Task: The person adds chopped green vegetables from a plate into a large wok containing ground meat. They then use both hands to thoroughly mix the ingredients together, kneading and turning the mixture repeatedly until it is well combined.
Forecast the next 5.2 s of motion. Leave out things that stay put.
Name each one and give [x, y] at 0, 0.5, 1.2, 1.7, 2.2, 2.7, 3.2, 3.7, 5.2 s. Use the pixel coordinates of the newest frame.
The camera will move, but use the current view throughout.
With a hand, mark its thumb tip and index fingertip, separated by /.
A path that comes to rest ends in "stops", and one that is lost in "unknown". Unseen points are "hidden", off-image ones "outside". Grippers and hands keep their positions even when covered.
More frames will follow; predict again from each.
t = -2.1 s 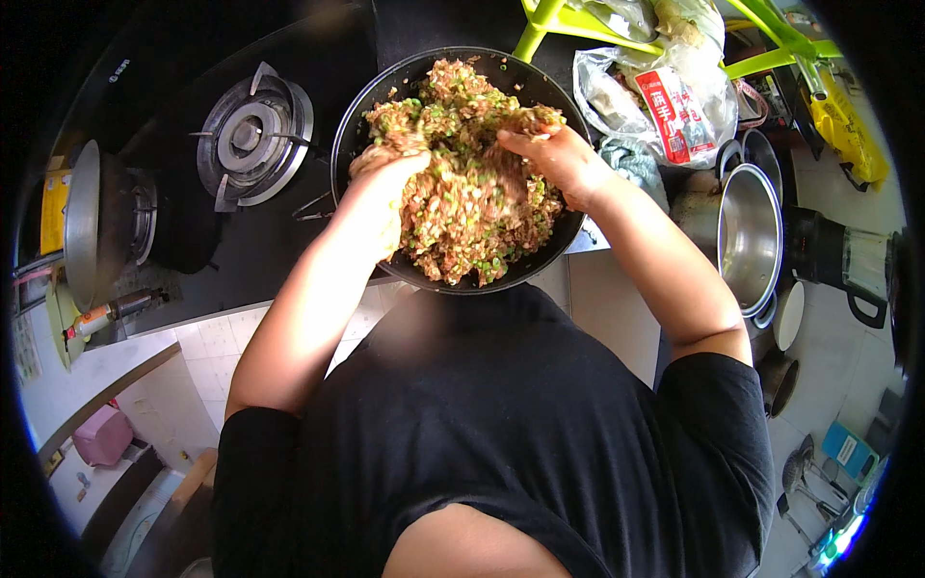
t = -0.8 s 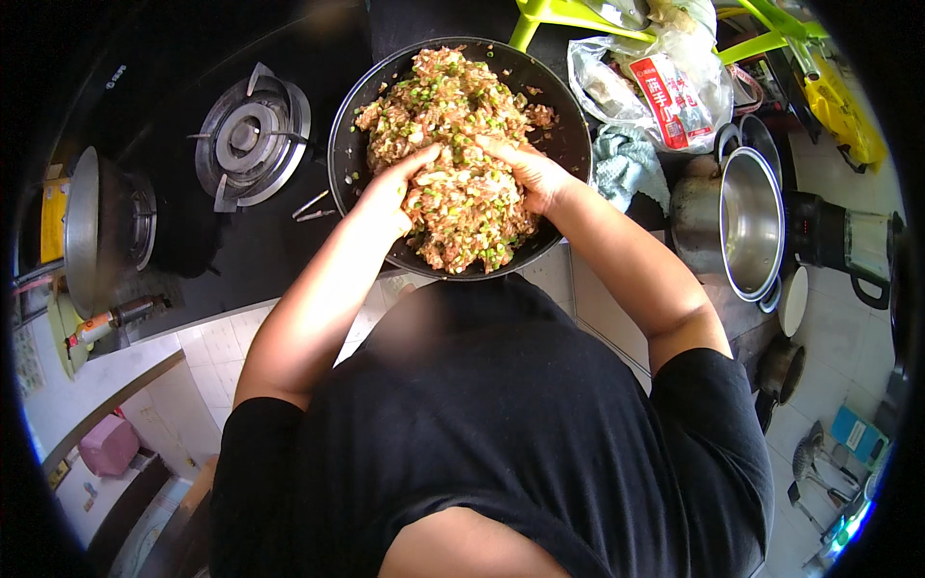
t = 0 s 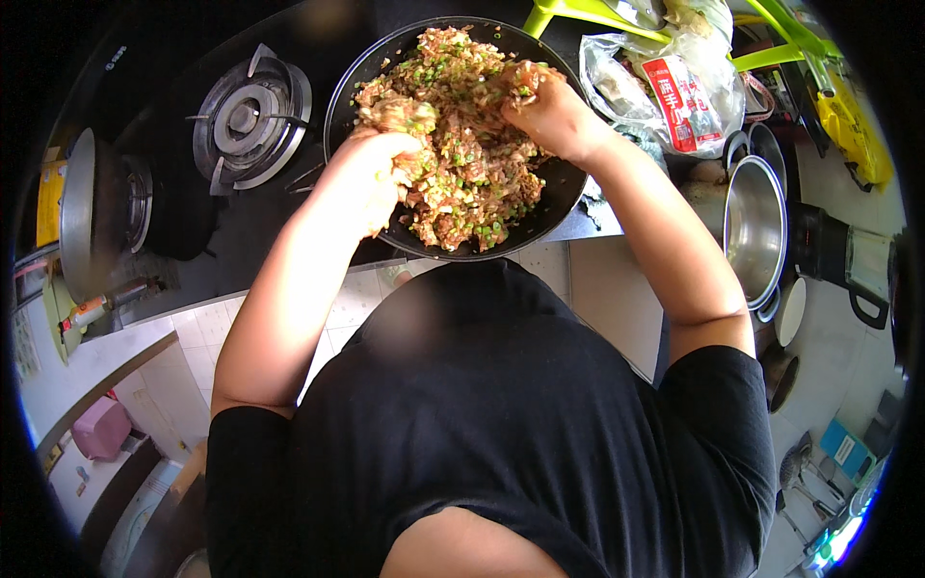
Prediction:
ground meat and chopped green vegetable mixture: [460, 142] [457, 136] [464, 141] [459, 131] [467, 121] [454, 126] [459, 120] [454, 130] [456, 139]
left hand: [415, 137]/[433, 120] [430, 122]/[451, 119] [425, 118]/[435, 123] [437, 141]/[462, 138] [442, 109]/[446, 98] [432, 121]/[455, 123] [423, 113]/[430, 86] [407, 118]/[421, 117] [433, 102]/[430, 97]
right hand: [505, 108]/[498, 87] [476, 134]/[453, 105] [505, 89]/[506, 58] [497, 135]/[479, 123] [532, 64]/[502, 58] [482, 113]/[463, 127] [470, 125]/[463, 97] [448, 107]/[461, 88] [460, 98]/[457, 60]

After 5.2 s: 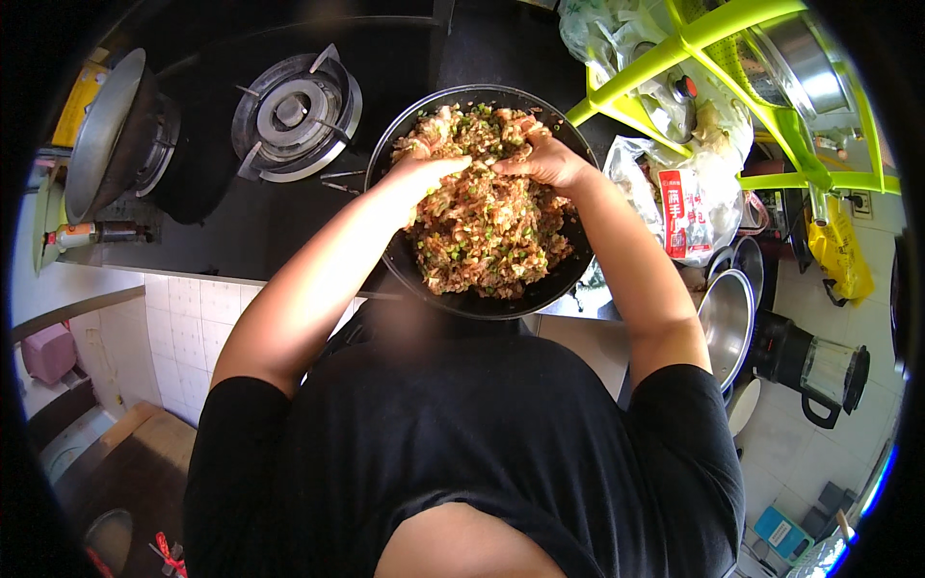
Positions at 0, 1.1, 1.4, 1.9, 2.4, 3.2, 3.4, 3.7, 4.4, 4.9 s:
ground meat and chopped green vegetable mixture: [483, 202] [489, 208] [501, 209] [497, 212] [493, 203] [484, 195] [483, 192] [494, 185] [486, 196] [489, 195]
left hand: [476, 164]/[471, 156] [476, 164]/[493, 175] [480, 175]/[490, 169] [476, 181]/[485, 198] [498, 196]/[505, 196] [446, 171]/[457, 179] [456, 156]/[482, 170] [486, 167]/[498, 176] [470, 166]/[470, 155] [478, 156]/[483, 158]
right hand: [499, 167]/[504, 128] [508, 176]/[493, 177] [515, 171]/[507, 159] [541, 206]/[545, 194] [512, 203]/[523, 175] [524, 156]/[531, 137] [503, 162]/[496, 150] [494, 167]/[489, 163] [495, 162]/[496, 135] [491, 150]/[482, 150]

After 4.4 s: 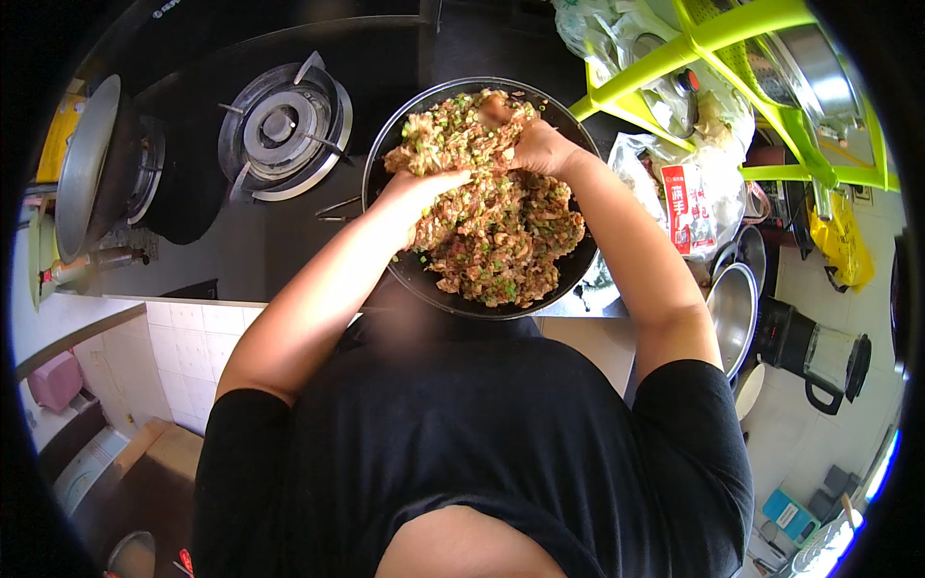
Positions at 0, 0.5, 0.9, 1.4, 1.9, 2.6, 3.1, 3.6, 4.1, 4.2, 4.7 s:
left hand: [468, 175]/[467, 161] [475, 165]/[481, 165] [449, 175]/[458, 180] [485, 192]/[490, 185] [470, 180]/[474, 171] [489, 197]/[493, 188] [470, 195]/[472, 187] [480, 183]/[474, 156] [480, 173]/[480, 155] [462, 175]/[464, 159] [486, 171]/[482, 165]
right hand: [492, 165]/[490, 136] [488, 156]/[478, 155] [533, 172]/[529, 178] [507, 182]/[490, 170] [531, 171]/[521, 178] [507, 194]/[498, 188] [533, 193]/[534, 173] [473, 167]/[470, 120] [506, 148]/[499, 157] [528, 144]/[520, 147] [509, 175]/[491, 173]

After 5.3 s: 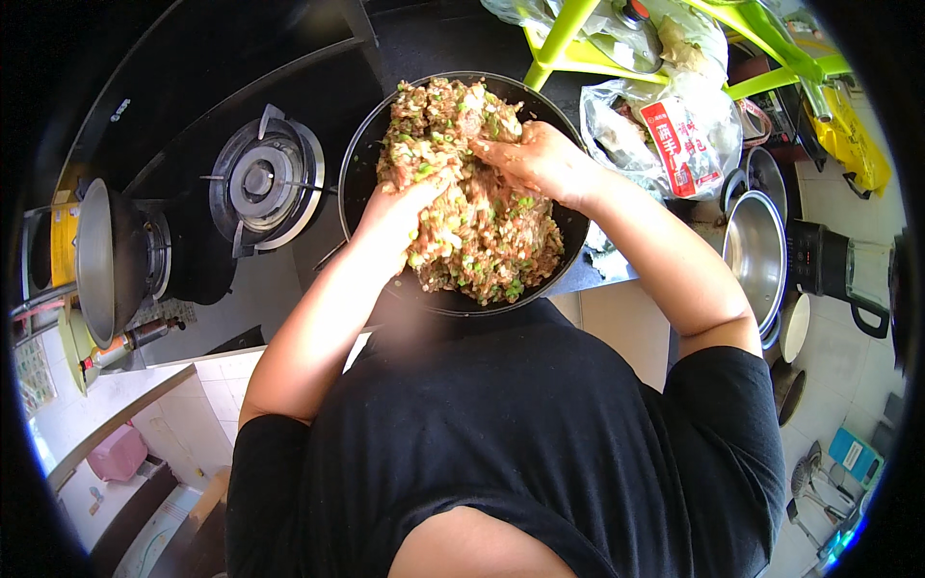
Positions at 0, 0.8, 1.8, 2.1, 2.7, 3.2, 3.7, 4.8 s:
left hand: [445, 176]/[453, 161] [423, 200]/[420, 181] [443, 153]/[455, 150] [424, 186]/[439, 184] [463, 177]/[469, 169] [423, 183]/[449, 188] [473, 194]/[468, 164] [414, 205]/[438, 203]
right hand: [479, 155]/[505, 178] [458, 176]/[452, 161] [481, 132]/[472, 138] [520, 169]/[513, 159] [482, 159]/[473, 151] [518, 180]/[518, 167] [488, 192]/[474, 152] [521, 219]/[540, 175]

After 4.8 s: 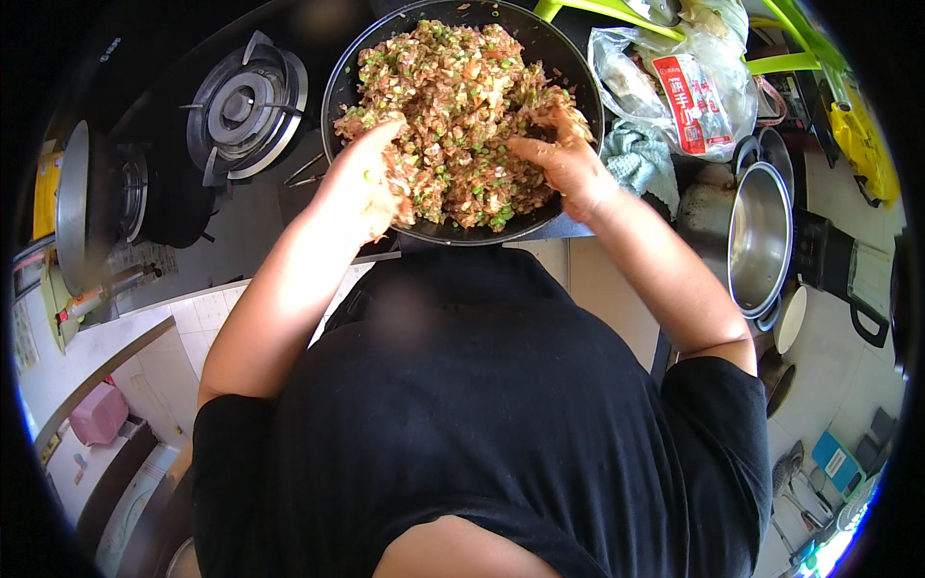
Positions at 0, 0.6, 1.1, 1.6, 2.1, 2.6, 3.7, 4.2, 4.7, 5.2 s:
ground meat and chopped green vegetable mixture: [454, 127] [447, 113] [469, 103] [452, 107] [459, 102] [458, 97] [450, 119] [432, 124] [455, 122] [454, 121]
left hand: [394, 122]/[421, 125] [461, 142]/[468, 130] [445, 92]/[443, 73] [438, 131]/[449, 116] [466, 129]/[464, 105] [431, 62]/[439, 47] [403, 108]/[428, 100] [398, 110]/[426, 105] [382, 97]/[399, 87] [408, 109]/[416, 101]
right hand: [512, 142]/[536, 105] [476, 134]/[501, 89] [516, 46]/[502, 37] [499, 99]/[501, 80] [498, 107]/[497, 62] [480, 60]/[492, 50] [435, 90]/[427, 40] [424, 105]/[423, 71] [457, 134]/[434, 95] [439, 64]/[452, 30]

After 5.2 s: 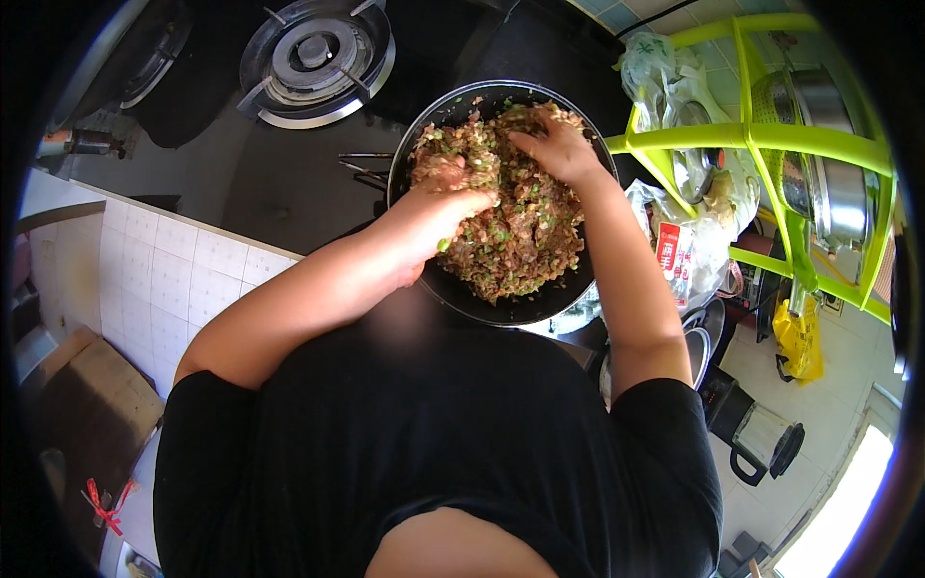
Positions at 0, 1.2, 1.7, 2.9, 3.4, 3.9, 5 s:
ground meat and chopped green vegetable mixture: [502, 202] [526, 214] [510, 208] [503, 206] [530, 198] [512, 211] [519, 205]
left hand: [495, 186]/[494, 176] [532, 198]/[534, 178] [510, 157]/[510, 159] [504, 165]/[517, 180] [517, 187]/[526, 139] [503, 185]/[501, 184] [524, 149]/[526, 164]
right hand: [512, 141]/[536, 114] [547, 200]/[551, 168] [540, 181]/[537, 163] [541, 199]/[519, 188] [560, 204]/[566, 162] [564, 210]/[561, 196] [563, 188]/[555, 175]

